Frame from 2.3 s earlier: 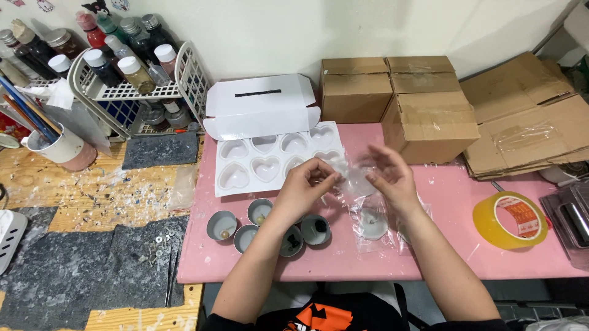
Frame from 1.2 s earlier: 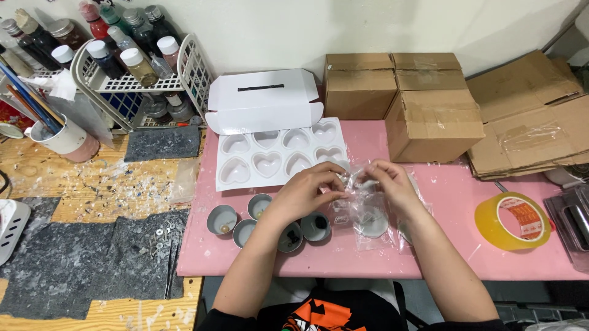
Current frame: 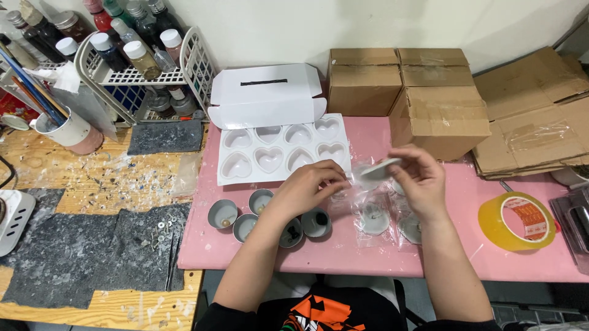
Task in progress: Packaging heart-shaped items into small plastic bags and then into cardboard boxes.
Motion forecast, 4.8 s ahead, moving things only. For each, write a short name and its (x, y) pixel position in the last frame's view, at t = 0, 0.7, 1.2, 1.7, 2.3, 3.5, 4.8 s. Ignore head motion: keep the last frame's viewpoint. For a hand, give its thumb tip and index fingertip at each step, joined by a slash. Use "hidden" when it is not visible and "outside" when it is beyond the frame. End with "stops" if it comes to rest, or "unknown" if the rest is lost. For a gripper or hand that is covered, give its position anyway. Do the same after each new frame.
pale grey heart-shaped piece: (379, 169) (358, 175) (351, 175) (351, 173) (351, 175) (352, 185) (352, 182)
left hand: (344, 187)/(344, 184) (343, 188)/(341, 176) (343, 190)/(346, 168) (341, 189)/(352, 165) (340, 178)/(353, 162) (345, 177)/(347, 171) (337, 180)/(349, 170)
right hand: (391, 166)/(394, 152) (362, 178)/(366, 168) (352, 181)/(354, 168) (355, 178)/(360, 174) (365, 176)/(362, 166) (373, 197)/(379, 190) (358, 184)/(357, 174)

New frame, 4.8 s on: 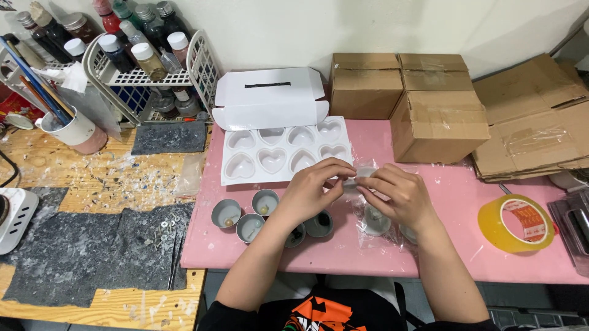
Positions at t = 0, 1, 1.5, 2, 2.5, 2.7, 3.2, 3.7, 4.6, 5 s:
small clear plastic bag: (360, 180) (365, 180) (361, 185) (353, 187) (356, 190) (354, 188) (350, 189) (351, 191) (436, 166) (412, 193)
pale grey heart-shaped piece: (357, 185) (365, 187) (361, 186) (353, 192) (356, 193) (354, 191) (350, 192) (351, 192) (431, 172) (411, 197)
left hand: (342, 183)/(353, 173) (356, 185)/(339, 143) (343, 171)/(350, 166) (344, 173)/(352, 167) (335, 167)/(346, 166) (334, 168)/(347, 167) (346, 178)/(348, 160) (338, 175)/(347, 169) (338, 175)/(331, 161) (305, 158)/(293, 153)
right hand: (362, 187)/(362, 178) (371, 185)/(371, 179) (377, 177)/(381, 146) (375, 175)/(373, 162) (384, 175)/(372, 168) (384, 175)/(371, 171) (368, 180)/(374, 165) (370, 176)/(366, 165) (449, 165)/(455, 158) (424, 190)/(430, 184)

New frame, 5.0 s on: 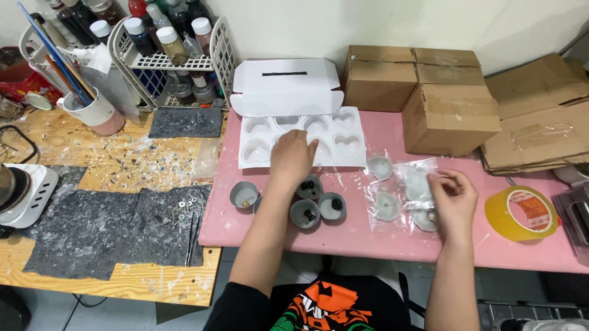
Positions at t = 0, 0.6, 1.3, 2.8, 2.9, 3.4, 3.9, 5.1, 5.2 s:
small clear plastic bag: (418, 181) (413, 196) (412, 193) (396, 208) (390, 210) (375, 210) (361, 208) (370, 197) (368, 199)
pale grey heart-shaped piece: (417, 185) (414, 197) (415, 193) (397, 210) (392, 212) (376, 211) (362, 209) hidden hidden
bagged grey heart piece: (386, 205) (386, 205) hidden hidden hidden hidden (336, 221) hidden hidden
bagged grey heart piece with ornament: (424, 218) (424, 218) hidden hidden hidden (383, 232) (382, 228) stops
bagged grey heart piece: (380, 167) (380, 167) (380, 167) (369, 179) (363, 180) (350, 181) stops
bagged grey heart piece: (416, 174) (416, 174) (417, 170) (403, 183) (396, 183) (381, 183) (376, 180) stops
left hand: (317, 143)/(305, 139) (311, 114)/(301, 102) (408, 225)/(401, 189) (406, 229)/(394, 187) (399, 230)/(387, 188) (380, 224)/(374, 188) (312, 238)/(290, 209) (379, 245)/(385, 213) (381, 242)/(386, 218)
right hand: (430, 178)/(436, 172) (420, 197)/(434, 179) (405, 199)/(416, 175) (405, 206)/(409, 187) (398, 206)/(401, 188) (383, 203)/(387, 186) (319, 232)/(325, 193) (400, 199)/(404, 181) (456, 195)/(463, 177)

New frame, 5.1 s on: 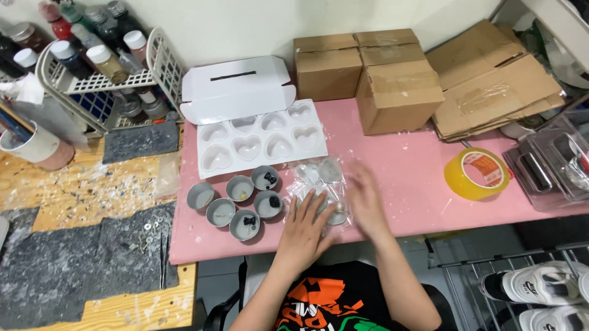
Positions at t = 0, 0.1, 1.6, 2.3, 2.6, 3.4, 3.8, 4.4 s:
bagged grey heart piece with ornament: (337, 214) (336, 214) hidden hidden hidden (351, 216) stops
foldable brown cardboard box: (488, 82) (488, 82) (524, 50) (501, 56) (502, 47) (526, 39) (536, 39) (537, 43)
left hand: (335, 235)/(335, 203) (337, 232)/(337, 208) (371, 212)/(373, 196) (442, 157)/(448, 135) (441, 152)/(446, 132) (437, 164)/(440, 136) (438, 150)/(439, 126) (396, 118)/(366, 103)
right hand: (350, 186)/(351, 168) (399, 173)/(403, 155) (494, 117)/(524, 115) (464, 103)/(461, 104) (467, 102)/(462, 106) (483, 108)/(478, 108) (504, 119)/(515, 107) (503, 119)/(517, 108)

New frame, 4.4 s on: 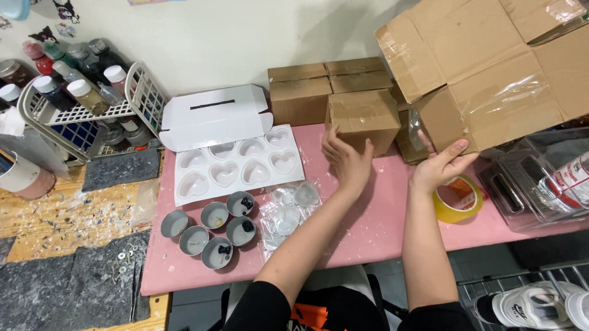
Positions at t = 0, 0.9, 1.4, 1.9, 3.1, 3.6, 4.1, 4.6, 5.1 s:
foldable brown cardboard box: (488, 72) (394, 112) (390, 194) (386, 188) (387, 183) (380, 181) (377, 202) (382, 206) (383, 211)
left hand: (368, 141)/(338, 127) (334, 142)/(313, 115) (314, 146)/(312, 121) (350, 174)/(351, 151) (374, 211)/(368, 180) (386, 166)/(355, 102) (370, 174)/(371, 164) (374, 185)/(367, 178) (372, 208)/(383, 186)
right hand: (467, 143)/(482, 131) (428, 180)/(435, 166) (431, 229)/(444, 216) (389, 233)/(429, 201) (427, 203)/(425, 191) (417, 200)/(408, 183) (399, 206)/(396, 196) (404, 219)/(426, 209) (387, 223)/(393, 186)

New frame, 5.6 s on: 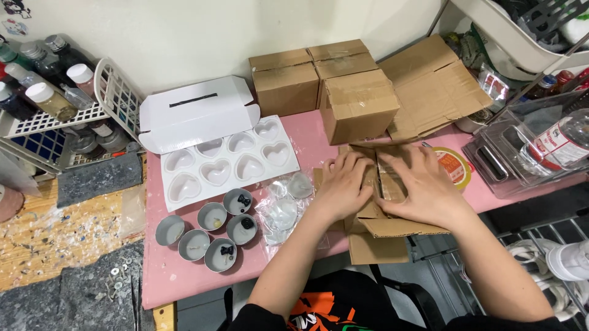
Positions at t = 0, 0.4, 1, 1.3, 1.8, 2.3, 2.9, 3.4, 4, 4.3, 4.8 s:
foldable brown cardboard box: (379, 193) (389, 192) (391, 190) (391, 192) (404, 192) (402, 194) (398, 191) (380, 184) (379, 182) (368, 183) (367, 183)
left hand: (368, 188)/(369, 162) (382, 169)/(372, 156) (379, 168)/(383, 152) (377, 172)/(382, 152) (388, 173)/(389, 154) (356, 187)/(347, 173) (363, 163)/(362, 127) (374, 194)/(366, 153) (348, 154)/(336, 126) (366, 181)/(355, 144) (362, 171)/(340, 133)
right hand: (382, 204)/(382, 157) (389, 206)/(397, 157) (396, 222)/(406, 153) (397, 227)/(401, 159) (436, 188)/(441, 162) (458, 187)/(489, 183) (420, 209)/(432, 206) (415, 196)/(433, 172) (417, 187)/(419, 184) (398, 195)/(397, 171) (391, 203)/(388, 180)

